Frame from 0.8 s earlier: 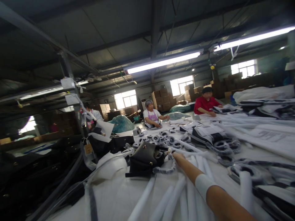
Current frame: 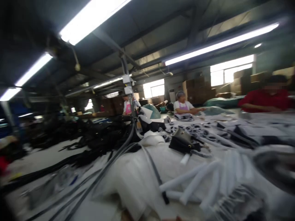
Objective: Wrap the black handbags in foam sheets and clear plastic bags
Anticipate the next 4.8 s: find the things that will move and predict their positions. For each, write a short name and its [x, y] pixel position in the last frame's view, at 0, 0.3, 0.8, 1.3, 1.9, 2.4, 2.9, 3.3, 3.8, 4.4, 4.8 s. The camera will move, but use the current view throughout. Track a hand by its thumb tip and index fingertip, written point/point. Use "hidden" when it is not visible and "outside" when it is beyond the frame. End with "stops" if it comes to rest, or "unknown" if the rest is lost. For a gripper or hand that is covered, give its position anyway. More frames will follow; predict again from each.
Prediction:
coiled strap in plastic wrap: hidden hidden outside outside outside outside outside hidden outside [158, 201] [188, 202]

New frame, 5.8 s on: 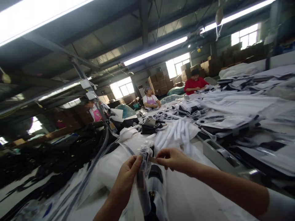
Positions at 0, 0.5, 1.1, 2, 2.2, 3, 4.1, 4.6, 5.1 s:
black handbag in foam and plastic wrap: [155, 189] [157, 193] [163, 195] [157, 207] [157, 205] [157, 203] [156, 203] [156, 208] [154, 214]
coiled strap in plastic wrap: [147, 158] [145, 161] [156, 157] [150, 161] [150, 161] [149, 161] [149, 166] [147, 167] [149, 169]
small fastening strip: [153, 160] [147, 159] hidden hidden hidden hidden hidden hidden hidden
left hand: [142, 155]/[147, 157] [143, 156]/[145, 159] [155, 154]/[155, 157] [147, 168]/[146, 165] [147, 168]/[140, 162] [147, 168]/[143, 162] [144, 178]/[141, 169] [143, 181]/[140, 172] [141, 182]/[142, 182]
right hand: [155, 162]/[157, 163] [145, 164]/[145, 162] [158, 161]/[153, 155] [148, 166]/[143, 162] [148, 168]/[143, 164] [145, 170]/[143, 165] [149, 179]/[146, 168] [146, 177]/[145, 169] [143, 183]/[143, 177]

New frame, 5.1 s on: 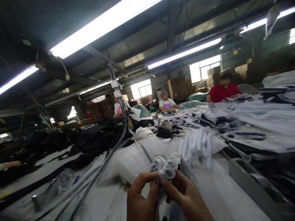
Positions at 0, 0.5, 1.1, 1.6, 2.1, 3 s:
black handbag in foam and plastic wrap: [171, 210] [169, 215] [169, 217] [169, 216] [171, 215] [175, 216]
left hand: [160, 178]/[160, 178] [160, 183]/[159, 181] [157, 184]/[154, 179] [157, 183]/[152, 175] [156, 184]/[158, 180] [159, 188]/[158, 173]

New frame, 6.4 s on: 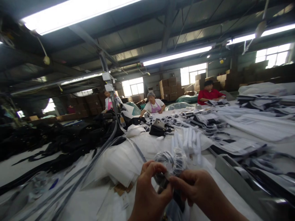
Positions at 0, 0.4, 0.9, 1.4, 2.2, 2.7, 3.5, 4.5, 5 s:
black handbag in foam and plastic wrap: [175, 207] [173, 206] [168, 209] [170, 210] [167, 208] [168, 211] [170, 209] [182, 202] [163, 199]
coiled strap in plastic wrap: [168, 166] [174, 168] [171, 169] [173, 172] [171, 171] [173, 168] [169, 185] [164, 198] [162, 197]
left hand: [167, 183]/[165, 174] [174, 185]/[166, 174] [172, 182]/[163, 172] [175, 187]/[166, 174] [173, 184]/[165, 175] [174, 180]/[164, 176] [168, 177]/[164, 168] [163, 217]/[166, 202] [128, 187]/[126, 188]
right hand: [169, 178]/[177, 194] [172, 181]/[178, 194] [179, 189]/[174, 192] [184, 190]/[181, 199] [177, 184]/[173, 184] [179, 179]/[172, 185] [183, 173]/[176, 153] [190, 195]/[189, 178] unknown

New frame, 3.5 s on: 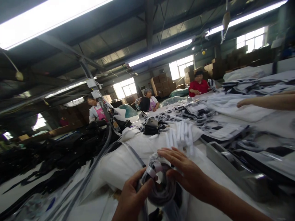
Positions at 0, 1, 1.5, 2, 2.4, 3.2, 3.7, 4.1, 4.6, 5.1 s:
black handbag in foam and plastic wrap: [166, 206] [180, 195] [163, 196] stops
coiled strap in plastic wrap: [161, 183] [161, 195] [160, 195] hidden hidden hidden hidden hidden hidden hidden
hang tag with string: hidden hidden [124, 194] [117, 186] [127, 177] [165, 201] outside outside outside [156, 217]
left hand: [152, 178]/[152, 168] [156, 216]/[161, 199] [126, 192]/[125, 193] [112, 169]/[114, 170] [124, 155]/[128, 151] [173, 202]/[171, 195] [168, 205]/[170, 208] [160, 204]/[162, 208] [161, 210]/[165, 215] [133, 197]/[132, 205]
right hand: [167, 171]/[160, 152] [183, 188]/[183, 172] unknown

